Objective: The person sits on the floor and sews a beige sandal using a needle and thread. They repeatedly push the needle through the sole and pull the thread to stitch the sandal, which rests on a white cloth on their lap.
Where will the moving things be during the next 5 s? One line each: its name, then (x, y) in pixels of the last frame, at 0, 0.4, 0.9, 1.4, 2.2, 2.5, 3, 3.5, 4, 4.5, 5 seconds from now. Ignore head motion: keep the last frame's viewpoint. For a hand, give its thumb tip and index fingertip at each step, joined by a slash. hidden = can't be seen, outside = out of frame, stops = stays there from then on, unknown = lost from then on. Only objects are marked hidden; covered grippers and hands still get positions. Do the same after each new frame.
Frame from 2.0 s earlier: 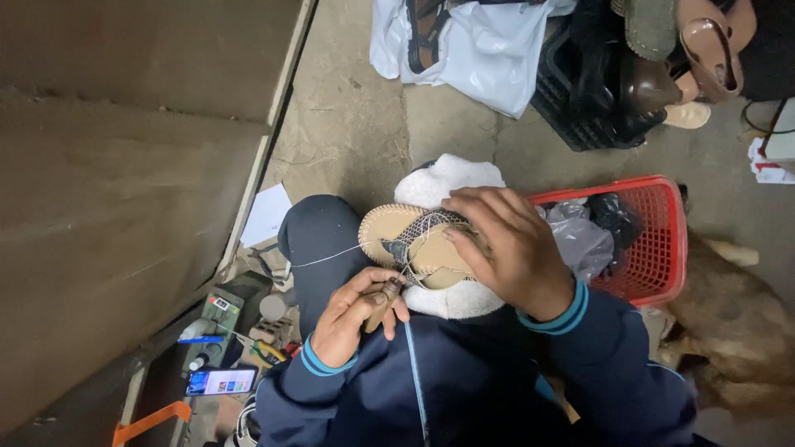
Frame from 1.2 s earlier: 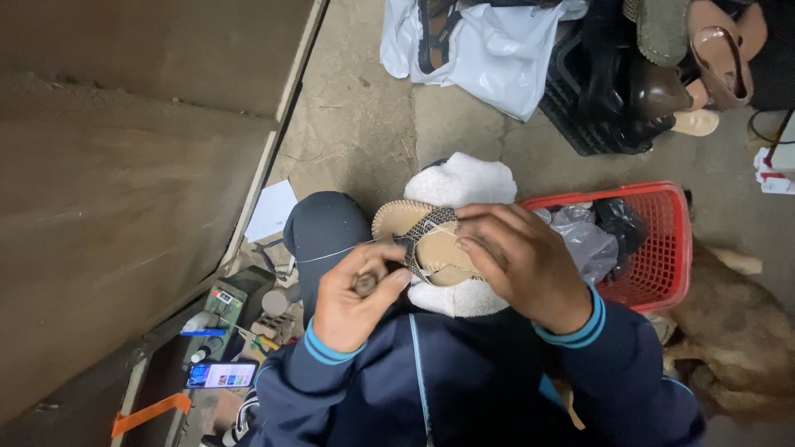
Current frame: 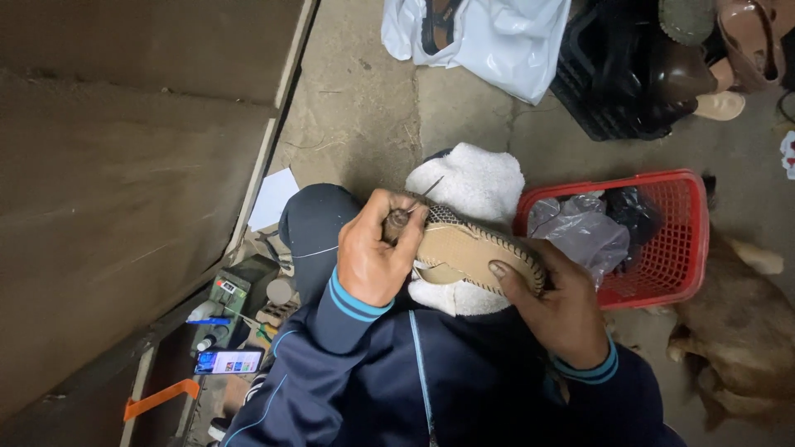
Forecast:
beige sandal: (462, 248) (462, 247) (464, 247) (461, 249) (409, 269) (425, 265) (433, 262) (451, 246) (455, 237) (453, 236) (471, 228)
wooden-handled stitching awl: (402, 215) (388, 249) (391, 257) (393, 249) (140, 360) (212, 312) (359, 290) (407, 286) (411, 272) (420, 270) (453, 273)
white thread: (318, 253) (419, 236) (425, 238) (421, 233) (335, 274) (353, 270) (330, 275) (339, 273) stops
left hand: (419, 214)/(413, 214) (400, 243)/(411, 238) (403, 247)/(412, 249) (407, 242)/(407, 237) (109, 342)/(126, 348) (228, 295)/(213, 283) (375, 280)/(378, 268) (413, 276)/(417, 269) (419, 259)/(424, 266) (423, 256)/(433, 257) (466, 257)/(470, 245)
right hand: (501, 265)/(508, 239) (510, 258)/(510, 237) (510, 263)/(515, 238) (499, 276)/(506, 242) (411, 258)/(427, 272) (545, 226)/(556, 202) (419, 254)/(435, 266) (491, 295)/(455, 229) (535, 255)/(496, 275) (551, 247)/(505, 268) (524, 241)/(524, 268)

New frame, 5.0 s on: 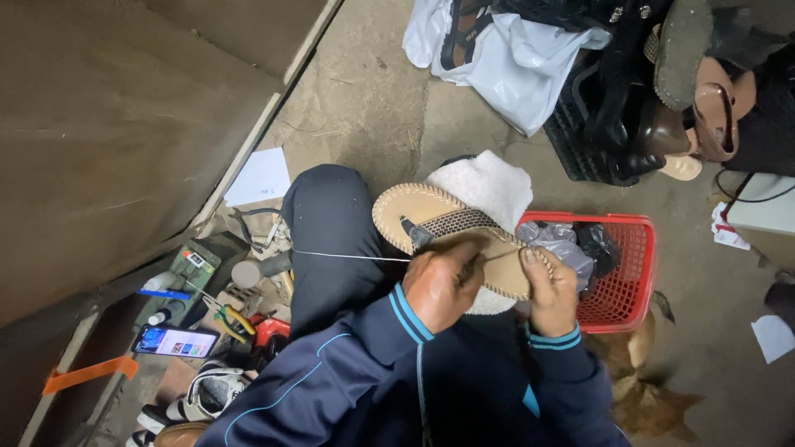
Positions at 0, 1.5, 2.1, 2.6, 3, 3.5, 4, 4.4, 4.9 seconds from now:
beige sandal: (465, 236) (476, 255) (471, 259) (457, 256) (439, 252) stops
wooden-handled stitching awl: (470, 268) (500, 242) (505, 242) (449, 250) (404, 269) (422, 249) (418, 253) (424, 252) (414, 255)
left hand: (486, 254)/(488, 245) (485, 269)/(500, 242) (483, 268)/(506, 240) (435, 270)/(464, 234) (406, 265)/(435, 235) (420, 269)/(444, 236) (436, 248)/(450, 235) stops
right hand: (527, 251)/(522, 276) (545, 251)/(528, 247) (538, 264)/(524, 256) (497, 276)/(494, 247) (468, 272)/(464, 242) (457, 282)/(466, 245) (458, 287)/(466, 240) (459, 282)/(468, 238) (460, 281)/(464, 247)

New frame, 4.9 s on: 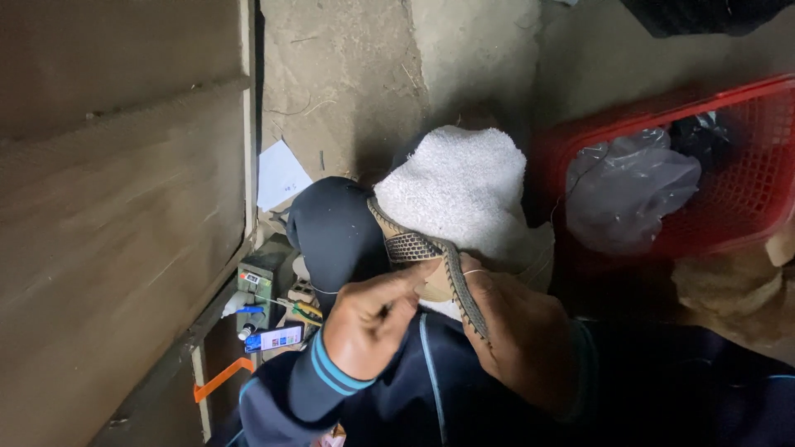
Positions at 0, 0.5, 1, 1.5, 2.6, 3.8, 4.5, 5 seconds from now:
beige sandal: (437, 258) (435, 263) (390, 311) (391, 319) (385, 324) (388, 324) (386, 317) (367, 352)
wooden-handled stitching awl: (393, 305) (394, 293) (395, 280) (393, 285) hidden (332, 319) (364, 318) (373, 365)
white thread: (325, 292) (325, 292) (459, 280) (407, 277) (394, 274) (380, 283) (334, 285) (334, 293)
left hand: (417, 291)/(436, 262) (416, 290)/(435, 263) (362, 311)/(372, 294) (367, 314)/(373, 300) (364, 302)/(355, 309) (350, 310)/(330, 334) (386, 307)/(384, 290) (381, 344)/(363, 373)
right hand: (464, 310)/(460, 269) (462, 312)/(457, 261) (508, 242)/(518, 238) (432, 326)/(432, 319) (408, 304)/(358, 277) (462, 352)/(463, 353) (401, 393)/(400, 324) (399, 371)/(396, 306)

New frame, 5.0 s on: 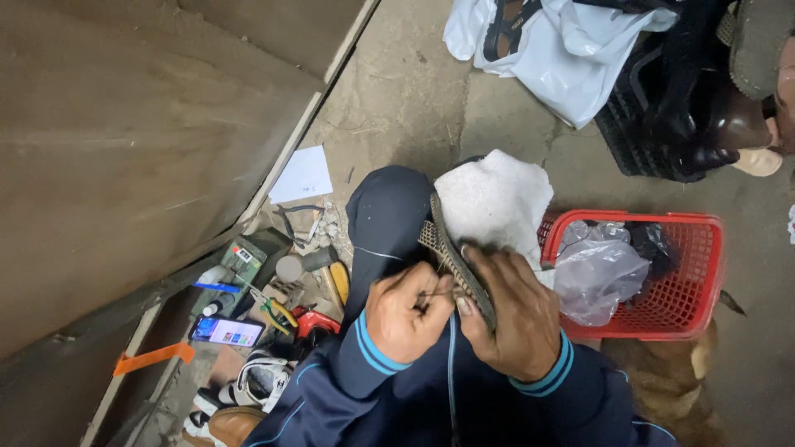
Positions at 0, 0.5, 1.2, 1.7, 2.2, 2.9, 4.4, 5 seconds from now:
beige sandal: (455, 261) (482, 252) (504, 247) (501, 246) (504, 247) (509, 240) (507, 248) (525, 255)
wooden-handled stitching awl: (429, 298) (446, 263) (430, 317) (259, 275) (466, 250) (498, 287) (538, 305) hidden
white thread: (378, 253) (372, 253) (424, 252) (372, 247) (479, 237) (615, 231) (432, 246) (432, 246)
left hand: (440, 281)/(417, 304) (452, 242)/(449, 251) (457, 328)/(446, 333) (281, 262)/(271, 257) (466, 237)/(456, 244) (488, 277)/(516, 248) (551, 295)/(565, 278) (453, 262)/(424, 231)
right hand: (462, 297)/(467, 247) (513, 279)/(510, 274) (557, 262)/(529, 247) (560, 260)/(551, 275) (563, 260)/(554, 280) (679, 226)/(666, 269) (565, 268)/(568, 275) (596, 256)/(576, 253)

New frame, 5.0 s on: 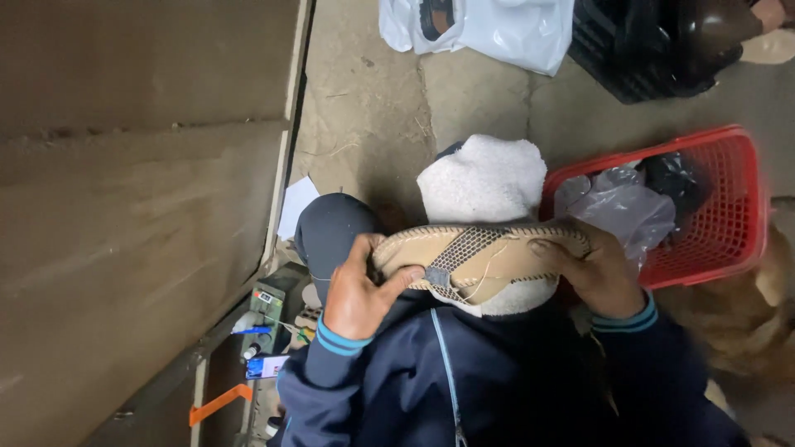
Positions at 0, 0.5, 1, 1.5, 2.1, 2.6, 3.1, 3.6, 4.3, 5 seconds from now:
beige sandal: (478, 256) (479, 252) (478, 253) (479, 251) (480, 251) (480, 251) (482, 252) (480, 252) (425, 262) (435, 250)
wooden-handled stitching awl: hidden hidden (358, 250) (483, 254) (487, 255) (483, 255) (483, 257) (482, 257) (396, 293) (412, 277)
left hand: (419, 275)/(388, 250) (417, 268)/(378, 260) (362, 269)/(359, 257) (466, 289)/(481, 254) (467, 289)/(485, 255) (464, 290)/(475, 261) (461, 290)/(474, 264) (460, 293)/(475, 260) (394, 301)/(411, 271) (417, 279)/(431, 253)
right hand: (560, 235)/(539, 236) (527, 238)/(522, 249) (534, 247)/(518, 245) (528, 262)/(517, 255) (522, 267)/(517, 260) (525, 263)/(512, 251) (522, 267)/(507, 249) (518, 273)/(513, 253) (441, 296)/(441, 264) (449, 279)/(450, 250)

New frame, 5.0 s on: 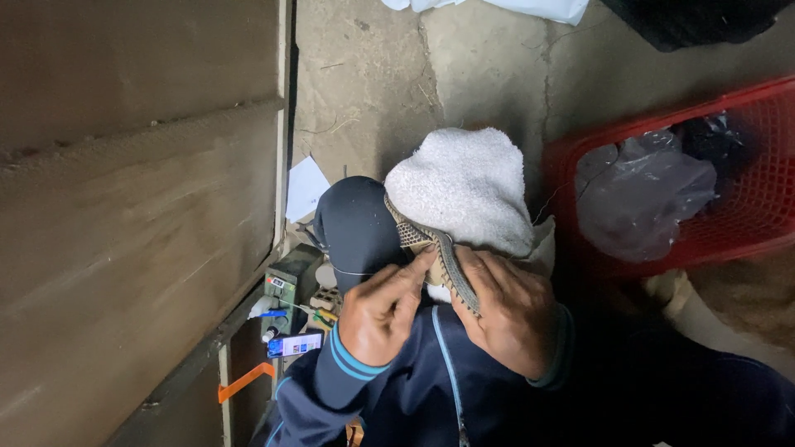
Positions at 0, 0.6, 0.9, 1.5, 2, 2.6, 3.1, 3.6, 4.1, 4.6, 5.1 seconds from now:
beige sandal: (435, 251) (433, 251) (412, 272) (394, 278) (396, 277) (393, 277) (396, 272) (394, 277) (403, 276) (405, 273) (410, 273)
wooden-handled stitching awl: (410, 281) (403, 294) (375, 293) (361, 299) (359, 297) (356, 291) (356, 291) (355, 292) (340, 304) (343, 304) (375, 282)
white thread: (353, 273) (353, 273) (441, 259) (401, 260) (418, 301) (403, 263) (390, 234) (384, 251) (379, 264) (379, 274) (343, 276)
left hand: (416, 283)/(430, 254) (418, 277)/(431, 255) (391, 292)/(399, 269) (373, 296)/(382, 275) (372, 292)/(382, 277) (368, 280)/(372, 288) (372, 277)/(366, 298) (377, 274)/(370, 295) (367, 295)/(350, 310) (359, 298)/(358, 323) (393, 280)/(384, 267)
right hand: (451, 283)/(450, 250) (447, 284)/(448, 252) (469, 308)/(466, 263) (414, 257)/(418, 264) (439, 343)/(434, 347) (420, 282)/(394, 247) (444, 302)/(385, 262) (422, 307)/(341, 271) (430, 305)/(387, 246) (449, 342)/(475, 335) (420, 358)/(429, 337)

